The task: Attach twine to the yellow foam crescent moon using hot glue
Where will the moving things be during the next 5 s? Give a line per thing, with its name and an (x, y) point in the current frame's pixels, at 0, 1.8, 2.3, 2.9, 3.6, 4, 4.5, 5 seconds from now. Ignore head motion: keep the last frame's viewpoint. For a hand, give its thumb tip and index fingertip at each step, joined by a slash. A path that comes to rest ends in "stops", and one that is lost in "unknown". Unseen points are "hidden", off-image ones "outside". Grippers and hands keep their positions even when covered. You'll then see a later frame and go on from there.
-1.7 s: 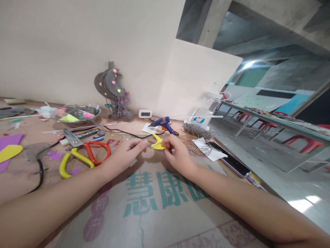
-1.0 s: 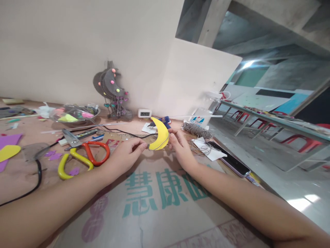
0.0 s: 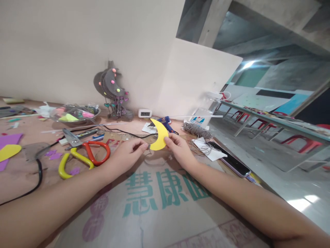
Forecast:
yellow foam crescent moon: (162, 135) (164, 143) (162, 142) stops
blue hot glue gun: (165, 121) (169, 117) (182, 118) (174, 150) (172, 153) stops
right hand: (166, 136)/(164, 140) (167, 125)/(168, 124) (176, 129)/(173, 128) (169, 156)/(170, 153) (166, 158)/(165, 151) stops

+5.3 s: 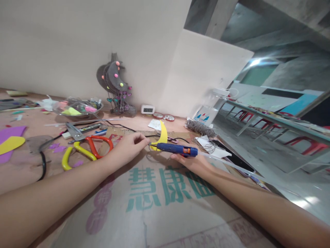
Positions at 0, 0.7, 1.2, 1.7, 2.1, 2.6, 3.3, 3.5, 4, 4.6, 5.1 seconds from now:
yellow foam crescent moon: (163, 138) (161, 139) (161, 139) (164, 141) (165, 140) (166, 139) (165, 138) (165, 135) (158, 129) (159, 129) (160, 130)
blue hot glue gun: (176, 149) (177, 148) (177, 148) (189, 135) (190, 120) (170, 118) stops
piece of gray twine: (150, 145) (150, 145) (150, 145) (150, 144) (151, 144) (150, 144) (150, 142) (149, 141) (145, 137) (147, 142) (148, 143)
left hand: (149, 140)/(146, 146) (150, 140)/(146, 146) (150, 140)/(146, 146) (149, 141)/(146, 146) (150, 141)/(148, 145) (150, 140)/(148, 145) (150, 139)/(148, 144) (149, 137)/(146, 142) (145, 132)/(141, 140) stops
right hand: (170, 154)/(172, 152) (171, 153)/(175, 151) (171, 153)/(174, 151) (183, 138)/(180, 148) (185, 123)/(181, 128) (168, 122)/(171, 124) (175, 128)/(179, 121) (176, 130)/(182, 132) (144, 166)/(143, 155) (153, 150)/(156, 156) (152, 155)/(153, 154)

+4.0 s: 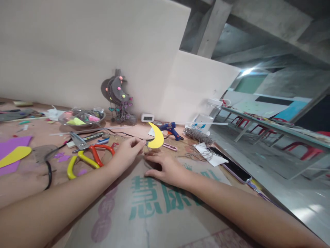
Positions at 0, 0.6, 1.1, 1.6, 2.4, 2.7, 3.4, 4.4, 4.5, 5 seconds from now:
yellow foam crescent moon: (158, 138) (159, 138) (160, 139) (161, 139) (162, 151) (163, 152) (168, 159) (172, 151) (172, 151) (172, 154)
piece of gray twine: (146, 146) (148, 150) (149, 152) (152, 150) (156, 150) (156, 150) (158, 156) (155, 154) stops
left hand: (146, 141)/(142, 149) (145, 142)/(142, 148) (147, 143)/(144, 149) (147, 144)/(146, 149) (151, 150)/(148, 155) (151, 151)/(149, 156) (154, 156)/(152, 161) (154, 153)/(152, 157) (154, 152)/(152, 157) (154, 155)/(151, 160)
right hand: (146, 174)/(145, 163) (154, 158)/(157, 164) (153, 163)/(154, 162) (159, 153)/(157, 150) (162, 148)/(161, 149) (162, 149)/(161, 149) (168, 141)/(167, 142) (159, 149)/(154, 147) (158, 150)/(155, 150) (157, 153)/(157, 156)

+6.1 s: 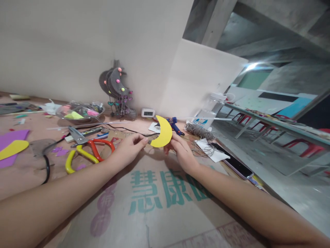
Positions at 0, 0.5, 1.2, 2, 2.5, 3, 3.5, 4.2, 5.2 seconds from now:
left hand: (149, 140)/(147, 144) (151, 142)/(152, 143) (152, 144)/(153, 147) (148, 141)/(146, 141) (147, 138)/(146, 139) (153, 145)/(151, 149) (152, 144)/(150, 148) (152, 145)/(152, 149) (152, 141)/(153, 146)
right hand: (169, 140)/(164, 143) (161, 142)/(164, 151) (160, 143)/(163, 152) stops

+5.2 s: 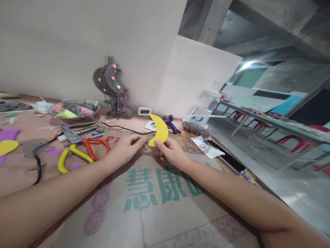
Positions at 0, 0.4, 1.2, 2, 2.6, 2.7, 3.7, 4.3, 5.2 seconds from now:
yellow foam crescent moon: (162, 130) (162, 130) (162, 130) (162, 130) (162, 130) (163, 128) (172, 144) (161, 144) (170, 159)
piece of gray twine: (147, 142) (146, 142) (146, 142) (146, 142) (147, 142) (148, 141) (152, 149) (152, 144) (152, 147)
left hand: (147, 139)/(148, 144) (141, 131)/(140, 137) (140, 137)/(142, 134) (143, 135)/(145, 138) (147, 140)/(148, 144) (146, 140)/(147, 143) (150, 147)/(150, 150) (148, 146)/(149, 148) (150, 146)/(150, 147)
right hand: (155, 141)/(158, 151) (155, 141)/(158, 152) (154, 142)/(158, 152) (155, 142)/(158, 151) (156, 141)/(159, 150) (156, 142)/(157, 149) (164, 140)/(163, 139) (166, 144)/(157, 133) (176, 133)/(171, 126)

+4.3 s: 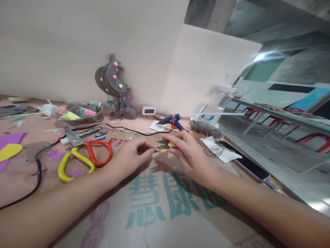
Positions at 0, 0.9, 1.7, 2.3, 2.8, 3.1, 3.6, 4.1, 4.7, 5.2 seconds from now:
yellow foam crescent moon: (168, 147) (179, 164) (180, 172) (180, 175) (180, 170) (180, 165) stops
piece of gray twine: (158, 147) (157, 151) (160, 154) (160, 155) (160, 152) stops
right hand: (174, 148)/(162, 135) (185, 134)/(179, 126) (170, 156)/(162, 151) (171, 157)/(163, 153) (173, 153)/(165, 148) (170, 158)/(164, 149) (170, 160)/(164, 150) (171, 160)/(165, 148) (171, 160)/(165, 146) (170, 157)/(164, 147)

